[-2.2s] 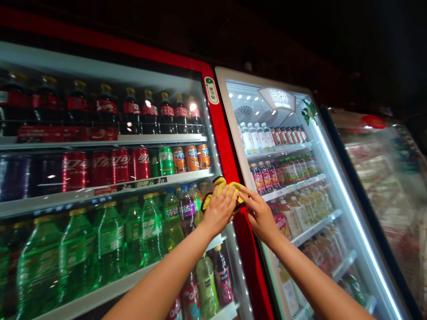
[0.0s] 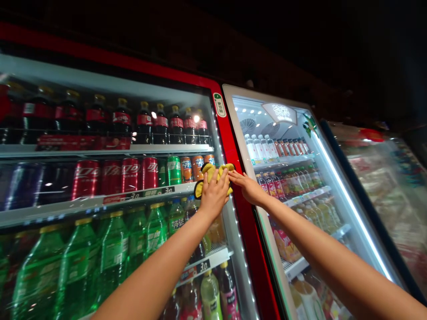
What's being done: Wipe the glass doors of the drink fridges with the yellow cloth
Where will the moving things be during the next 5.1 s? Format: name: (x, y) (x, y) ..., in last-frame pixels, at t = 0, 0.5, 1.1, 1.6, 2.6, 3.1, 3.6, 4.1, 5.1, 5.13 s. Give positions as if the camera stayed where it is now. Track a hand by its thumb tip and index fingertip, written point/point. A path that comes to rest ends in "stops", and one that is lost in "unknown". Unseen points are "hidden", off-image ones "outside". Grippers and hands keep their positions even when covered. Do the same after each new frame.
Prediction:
yellow cloth with black trim: (213, 179) (202, 180) (175, 185) (145, 191) (27, 218) outside outside outside outside outside
left hand: (226, 192)/(229, 173) (214, 191)/(218, 174) (190, 199)/(191, 182) (160, 204)/(160, 186) (60, 233)/(65, 206) outside outside outside outside outside
right hand: (241, 186)/(222, 175) (241, 186)/(226, 177) (211, 197)/(196, 187) (199, 219)/(181, 211) (120, 251)/(101, 249) (45, 280)/(24, 279) outside outside outside outside

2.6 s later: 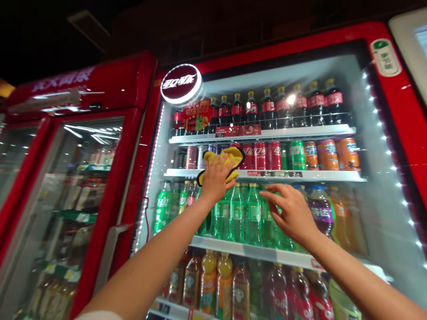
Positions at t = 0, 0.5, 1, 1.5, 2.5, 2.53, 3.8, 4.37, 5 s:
yellow cloth with black trim: (220, 166) (192, 160) (167, 172) (144, 178) (156, 148) (161, 149) (187, 160) (202, 149) (231, 135)
left hand: (231, 179)/(233, 163) (206, 171)/(204, 157) (182, 182)/(179, 167) (160, 184)/(155, 170) (170, 151)/(167, 142) (173, 154)/(171, 144) (204, 170)/(205, 158) (218, 153)/(216, 141) (249, 138)/(242, 127)
right hand: (273, 202)/(260, 196) (241, 202)/(231, 197) (207, 200)/(200, 196) (188, 195)/(181, 192) (202, 190)/(194, 183) (202, 191)/(195, 183) (250, 190)/(238, 180) (280, 184)/(267, 175) (325, 184)/(307, 176)

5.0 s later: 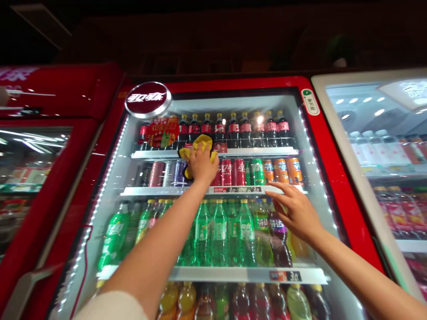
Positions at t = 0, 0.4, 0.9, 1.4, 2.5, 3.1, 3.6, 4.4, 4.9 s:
yellow cloth with black trim: (199, 156) (198, 175) (238, 179) (263, 164) (297, 178) (321, 165) (325, 177) (268, 149) (241, 157)
left hand: (216, 159)/(210, 148) (215, 182)/(214, 168) (250, 192)/(252, 177) (276, 176)/(275, 162) (312, 191)/(315, 175) (340, 182)/(341, 166) (342, 197)/(347, 179) (287, 161)/(283, 147) (258, 170)/(255, 155)
right hand: (276, 202)/(264, 195) (295, 211)/(281, 203) (315, 199)/(301, 192) (323, 196)/(309, 188) (356, 214)/(333, 198) (388, 189)/(365, 174) (391, 196)/(368, 184) (362, 198)/(338, 188) (317, 199)/(300, 190)

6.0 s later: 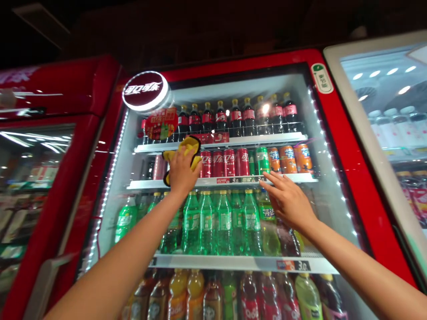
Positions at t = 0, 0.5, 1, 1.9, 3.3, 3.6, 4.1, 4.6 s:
yellow cloth with black trim: (182, 159) (164, 163) (147, 170) (119, 180) (121, 216) (100, 228) (114, 207) (137, 218)
left hand: (203, 163)/(198, 151) (186, 168)/(182, 154) unknown
right hand: (274, 195)/(259, 184) (228, 193)/(217, 183) (197, 197)/(186, 190) (169, 213)/(156, 207) (172, 213)/(162, 207) (173, 210)/(164, 205) (198, 223)/(183, 217) (221, 226)/(205, 215)

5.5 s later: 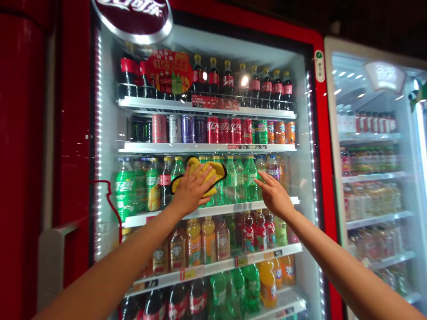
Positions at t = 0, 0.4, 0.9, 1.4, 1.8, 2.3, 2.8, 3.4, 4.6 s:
yellow cloth with black trim: (199, 178) (221, 182) (239, 179) (251, 176) (262, 156) (283, 158) (301, 148) (313, 201) (306, 159)
left hand: (211, 191)/(218, 175) (228, 196)/(239, 181) (244, 194)/(255, 180) (255, 190)/(266, 175) (273, 165)/(273, 150) (293, 173)/(298, 156) (309, 162)/(313, 146) (320, 215)/(329, 198) (305, 176)/(317, 156)
right hand: (264, 190)/(251, 180) (270, 190)/(257, 182) (288, 190)/(274, 179) (299, 186)/(287, 177) (312, 188)/(299, 176) (323, 186)/(310, 176) (344, 169)/(333, 158) (343, 215)/(327, 200) (324, 171)/(312, 157)

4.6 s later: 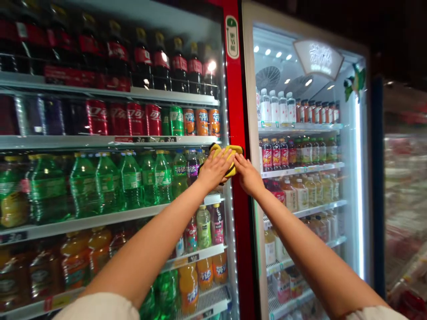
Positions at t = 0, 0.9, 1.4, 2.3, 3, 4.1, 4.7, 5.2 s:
yellow cloth with black trim: (223, 161) (179, 171) (213, 170) (236, 208) (257, 244) (269, 263) (340, 300) outside
white-framed glass fridge door: (307, 182) (307, 182) (307, 182) (307, 182) (320, 178) (320, 175) (372, 201) outside
left hand: (224, 180)/(234, 158) (190, 188)/(192, 164) (222, 187)/(227, 165) (240, 220)/(248, 204) (259, 248)/(250, 230) (270, 269)/(266, 249) (345, 316)/(351, 296) outside
right hand: (242, 174)/(229, 158) (202, 182)/(187, 166) (232, 177)/(220, 167) (281, 211)/(268, 206) (250, 200)/(249, 203) (263, 204)/(262, 210) (347, 239)/(366, 253) unknown

